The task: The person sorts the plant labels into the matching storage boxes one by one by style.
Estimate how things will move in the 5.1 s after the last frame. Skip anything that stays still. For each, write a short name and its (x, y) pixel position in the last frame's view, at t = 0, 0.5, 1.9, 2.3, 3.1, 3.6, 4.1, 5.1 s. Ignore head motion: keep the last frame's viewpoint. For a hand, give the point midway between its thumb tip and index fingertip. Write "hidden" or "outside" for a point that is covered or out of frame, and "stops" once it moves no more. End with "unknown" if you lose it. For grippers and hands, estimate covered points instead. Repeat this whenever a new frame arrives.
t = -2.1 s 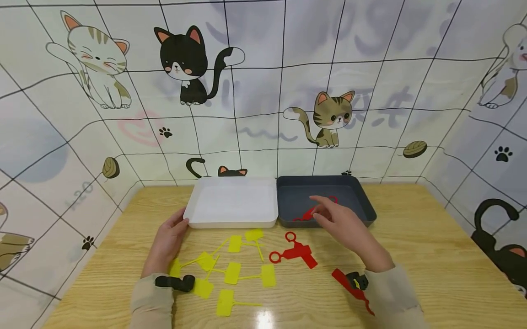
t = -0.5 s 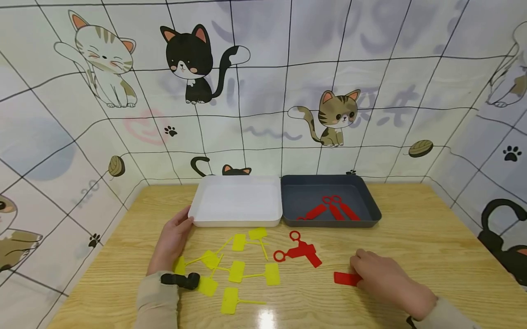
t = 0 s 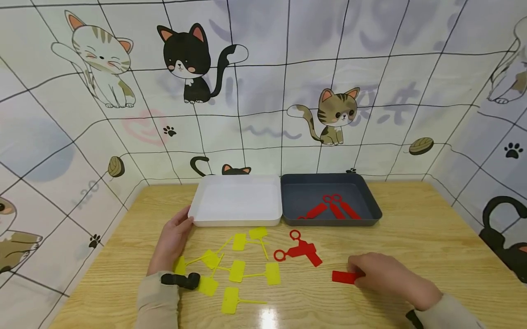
red ring-top plant label: (351, 278) (341, 255) (309, 197) (312, 190) (312, 196) (304, 204) (303, 205) (297, 207)
right hand: (358, 283) (347, 262) (313, 200) (318, 193) (317, 195) (308, 205) (302, 211) (299, 215)

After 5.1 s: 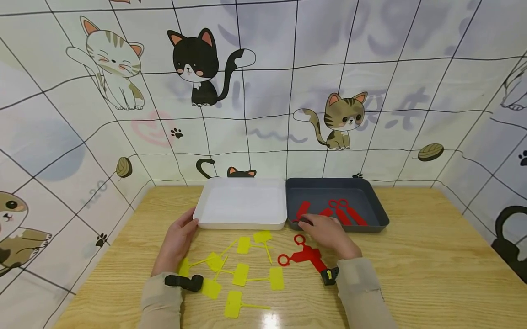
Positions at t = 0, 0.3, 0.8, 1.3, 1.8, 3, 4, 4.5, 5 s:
red ring-top plant label: (301, 256) (301, 256) (301, 256) (301, 256) (301, 256) (299, 256) (300, 255) (303, 252) (304, 244)
right hand: (304, 220) (306, 216) (299, 211) (288, 222) (297, 241) (302, 254) (307, 257) (309, 255) (310, 247)

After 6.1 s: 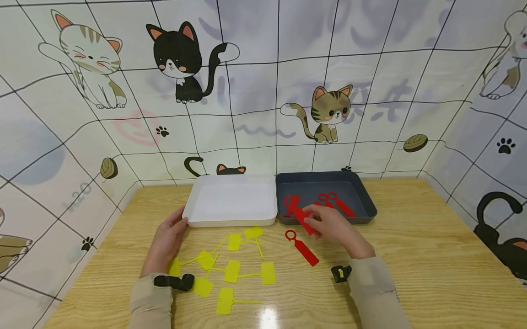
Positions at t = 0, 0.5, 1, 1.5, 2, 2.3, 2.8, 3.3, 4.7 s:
red ring-top plant label: (301, 216) (300, 209) (303, 199) (311, 191) (311, 191) (308, 195) (303, 197) stops
right hand: (305, 218) (307, 209) (308, 203) (314, 189) (314, 194) (310, 197) (311, 201) (309, 203) (305, 206)

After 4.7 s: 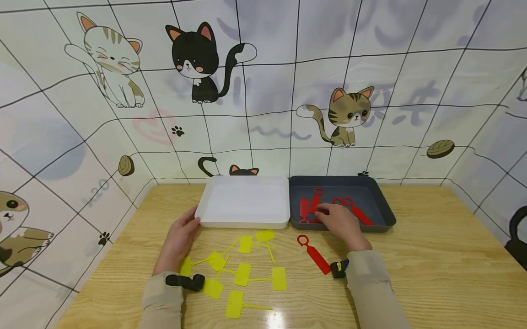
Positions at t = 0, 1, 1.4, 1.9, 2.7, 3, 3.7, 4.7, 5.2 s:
red ring-top plant label: (315, 256) (315, 256) (315, 256) (315, 256) (315, 256) (315, 257) (309, 257) (306, 231) (307, 223)
right hand: (319, 211) (312, 207) (305, 207) (305, 232) (322, 257) (323, 262) (322, 261) (317, 236) (322, 226)

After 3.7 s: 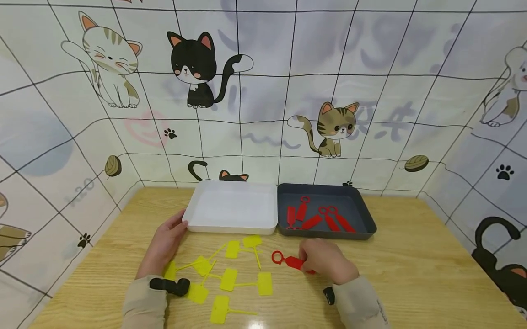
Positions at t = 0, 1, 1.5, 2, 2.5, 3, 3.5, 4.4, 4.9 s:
red ring-top plant label: (295, 262) (292, 237) (294, 229) (303, 220) (320, 211) (337, 214) (349, 212) (353, 215) (353, 214)
right hand: (307, 266) (303, 241) (308, 231) (318, 224) (337, 211) (348, 215) (360, 215) (361, 219) (356, 226)

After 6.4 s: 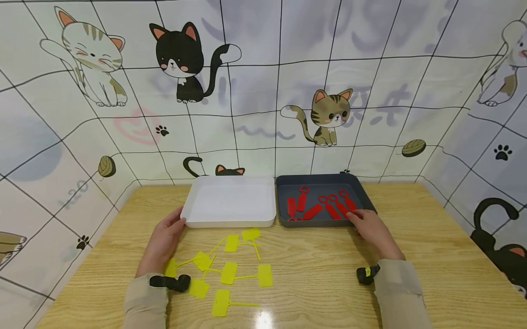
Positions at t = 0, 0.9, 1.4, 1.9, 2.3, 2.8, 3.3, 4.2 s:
left hand: (187, 212) (187, 212) (187, 212) (187, 212) (187, 212) (187, 212) (189, 211) (170, 261)
right hand: (352, 212) (367, 197) (383, 196) (382, 202) (376, 205) (372, 207) stops

